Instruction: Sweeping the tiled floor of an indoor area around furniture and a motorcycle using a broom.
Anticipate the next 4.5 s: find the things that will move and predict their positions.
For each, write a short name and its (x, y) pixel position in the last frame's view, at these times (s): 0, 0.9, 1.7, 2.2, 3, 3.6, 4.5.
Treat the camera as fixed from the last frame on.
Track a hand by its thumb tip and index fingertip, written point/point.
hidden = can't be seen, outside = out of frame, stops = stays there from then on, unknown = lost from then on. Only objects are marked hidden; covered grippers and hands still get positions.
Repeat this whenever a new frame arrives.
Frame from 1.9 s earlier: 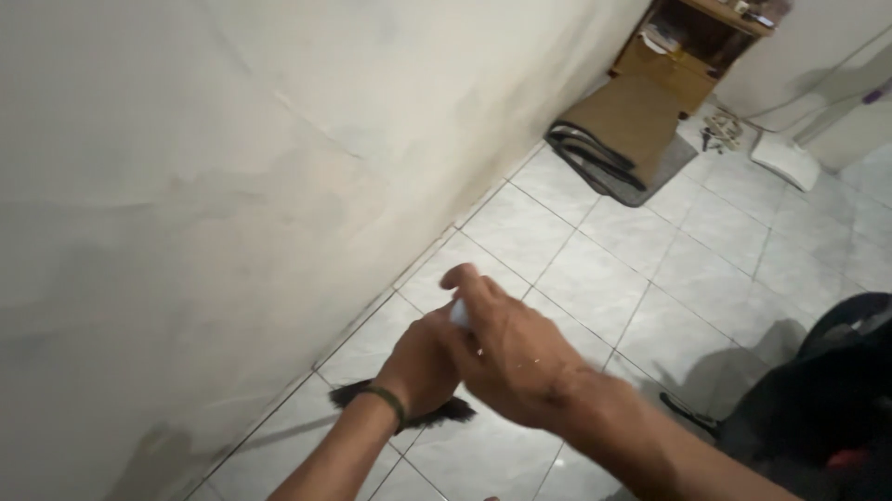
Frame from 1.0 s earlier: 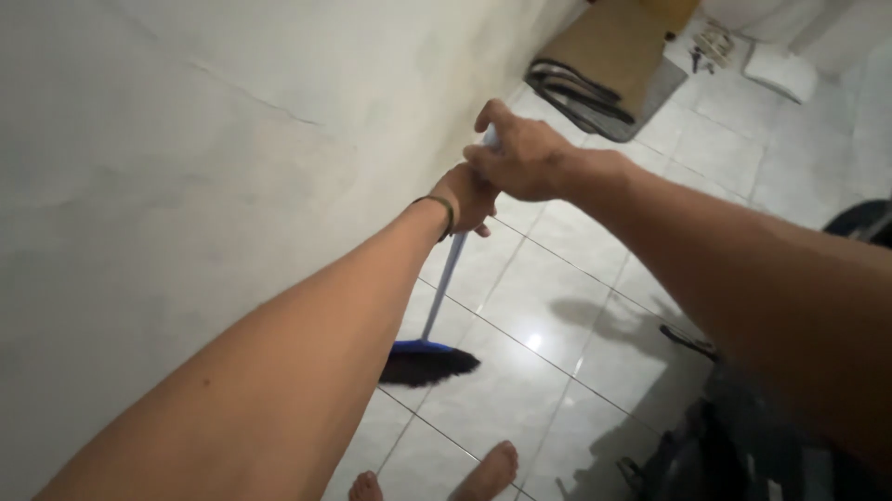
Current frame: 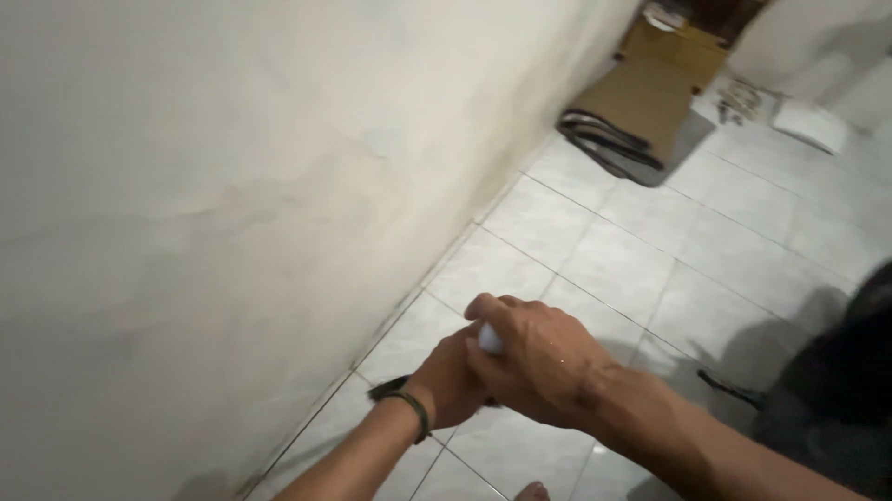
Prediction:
blue broom with black bristles: (457, 376) (724, 251) (730, 82) (750, 57) (717, 85) (790, 162) (725, 144)
left hand: (502, 377)/(502, 367) (745, 261)/(727, 267) (769, 108)/(757, 121) (764, 90)/(761, 95) (737, 110)/(728, 114) (815, 186)/(820, 172) (736, 165)/(723, 163)
right hand: (474, 349)/(473, 319) (833, 239)/(844, 234) (820, 70)/(814, 80) (822, 52)/(816, 70) (803, 57)/(790, 75) (839, 174)/(843, 184) (810, 138)/(792, 146)

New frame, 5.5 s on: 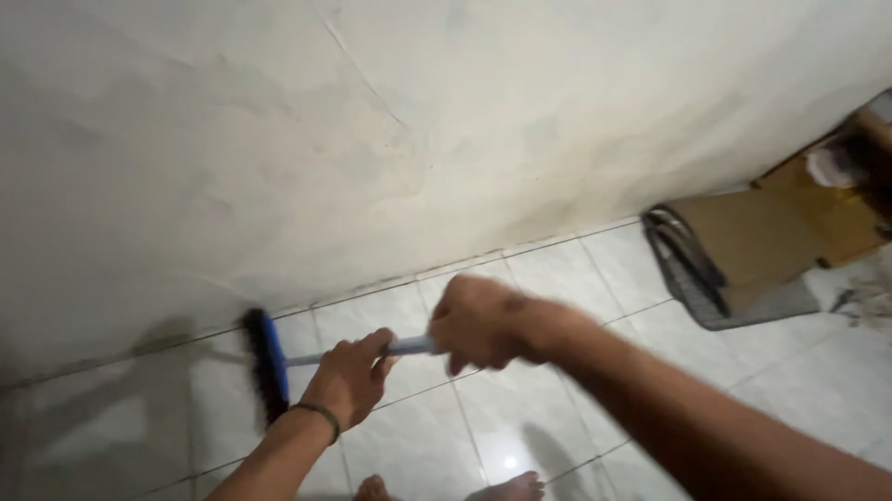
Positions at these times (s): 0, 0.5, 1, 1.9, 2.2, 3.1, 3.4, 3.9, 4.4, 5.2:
blue broom with black bristles: (334, 356) (392, 338) (171, 408) (370, 363) (183, 439) outside (95, 438) (539, 344) (817, 306) outside
left hand: (393, 357)/(391, 351) (432, 350)/(434, 346) (227, 413)/(241, 401) (385, 387)/(404, 362) (229, 456)/(245, 441) (83, 453)/(72, 460) (253, 419)/(242, 422) (539, 347)/(512, 348) (830, 309)/(766, 323) outside
right hand: (434, 338)/(443, 356) (419, 351)/(442, 353) (248, 405)/(282, 423) (453, 386)/(466, 388) (244, 464)/(271, 476) outside (154, 475)/(202, 475) (679, 315)/(677, 313) outside outside

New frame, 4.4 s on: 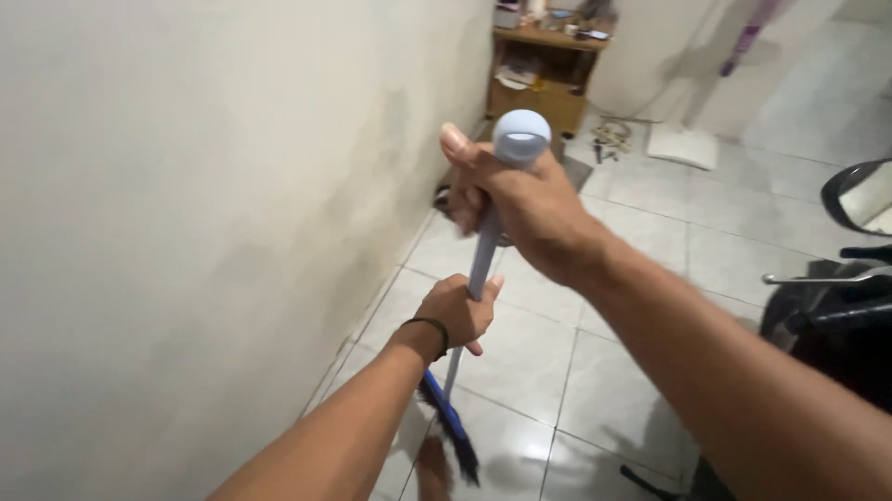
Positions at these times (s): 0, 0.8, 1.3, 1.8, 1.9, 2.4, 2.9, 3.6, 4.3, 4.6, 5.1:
blue broom with black bristles: (464, 323) (547, 125) (642, 52) (666, 46) (669, 41) (686, 10) outside (694, 8) outside (699, 10) (750, 3)
left hand: (503, 278)/(481, 323) (580, 144)/(556, 166) (659, 79)/(637, 99) (685, 76)/(665, 93) (687, 72)/(667, 88) (706, 45)/(686, 57) outside/(722, 21) (731, 29)/(716, 43) (721, 14)/(703, 32) (717, 36)/(717, 44) (758, 41)/(760, 36)
right hand: (448, 140)/(468, 199) (590, 3)/(604, 37) outside outside outside outside outside outside outside outside outside/(766, 2)

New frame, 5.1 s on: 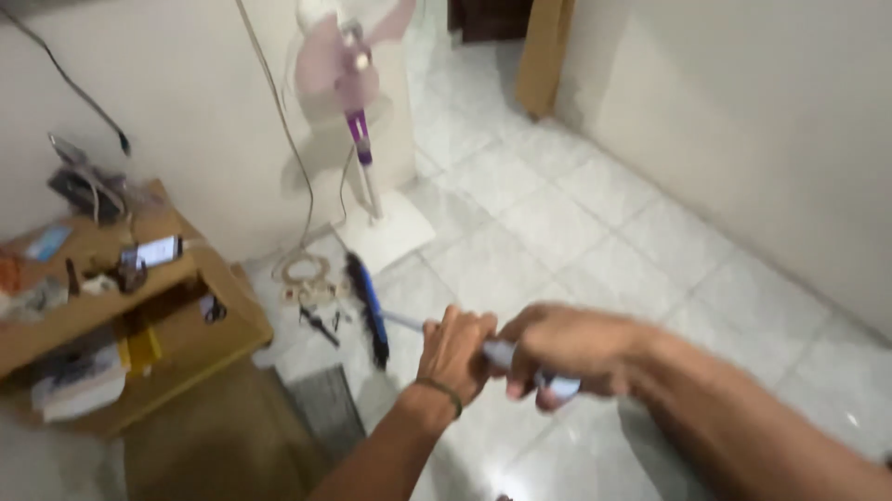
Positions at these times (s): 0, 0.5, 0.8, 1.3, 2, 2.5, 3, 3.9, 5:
blue broom with black bristles: (429, 330) (340, 191) (331, 180) (332, 163) (356, 198) (326, 166) (332, 205) (350, 240) (352, 219)
left hand: (499, 365)/(490, 351) (384, 244)/(374, 221) (362, 225)/(355, 212) (367, 202)/(366, 203) (383, 241)/(380, 234) (347, 206)/(349, 195) (350, 250)/(354, 244) (352, 296)/(371, 287) (349, 262)/(363, 259)
right hand: (509, 385)/(494, 382) (373, 214)/(366, 221) (342, 207)/(348, 197) (345, 169)/(358, 178) (380, 210)/(385, 220) (339, 163)/(335, 184) (343, 199)/(338, 219) (357, 252)/(346, 270) (351, 251)/(339, 250)

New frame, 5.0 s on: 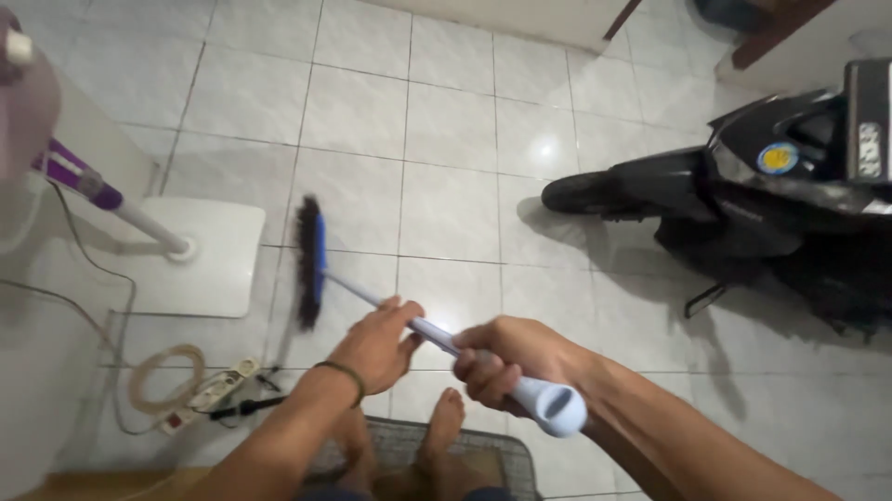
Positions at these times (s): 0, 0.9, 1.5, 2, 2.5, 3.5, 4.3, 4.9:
blue broom with black bristles: (379, 303) (245, 275) (319, 246) (425, 259) (334, 207) (172, 155) (229, 186) (283, 248)
left hand: (416, 344)/(419, 326) (292, 316)/(293, 289) (347, 287)/(352, 253) (421, 314)/(421, 267) (366, 249)/(358, 213) (219, 189)/(207, 152) (263, 229)/(267, 193) (331, 294)/(337, 273)
right hand: (468, 339)/(469, 354) (327, 304)/(328, 314) (372, 275)/(361, 286) (467, 287)/(458, 290) (405, 240)/(406, 255) (221, 161)/(212, 160) (274, 206)/(267, 208) (374, 279)/(375, 284)

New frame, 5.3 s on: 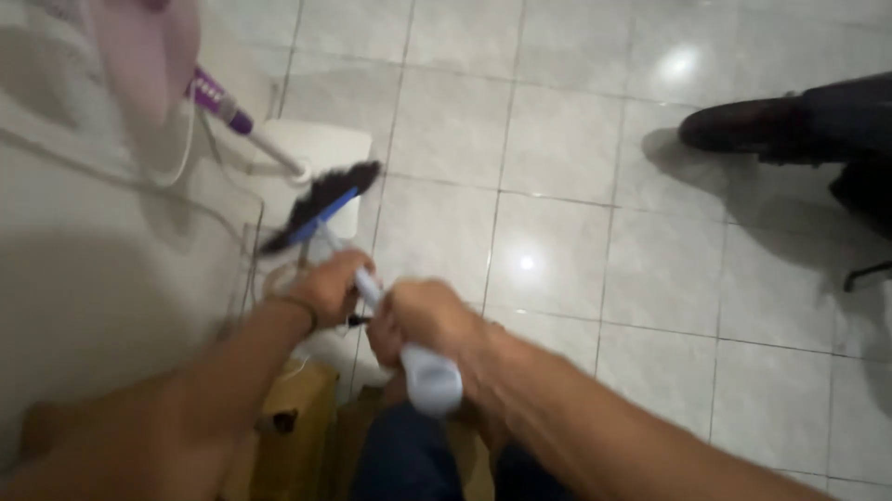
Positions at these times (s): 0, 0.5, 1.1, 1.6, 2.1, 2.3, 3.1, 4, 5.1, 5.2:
blue broom with black bristles: (341, 253) (414, 240) (526, 247) (358, 159) (374, 179) (352, 165) (241, 225) (203, 228) (434, 280) (501, 286)
left hand: (365, 286)/(370, 274) (438, 283)/(443, 243) (507, 294)/(528, 253) (387, 215)/(382, 168) (422, 184)/(412, 216) (396, 172)/(401, 194) (306, 218)/(306, 241) (273, 226)/(281, 247) (439, 299)/(458, 268) (484, 317)/(508, 284)
right hand: (387, 304)/(376, 304) (471, 287)/(449, 289) (584, 327)/(574, 310) (421, 204)/(410, 192) (499, 248)/(494, 230) (481, 233)/(528, 252) (246, 257)/(269, 256) (252, 314)/(261, 300) (531, 357)/(517, 339) (574, 368)/(559, 350)

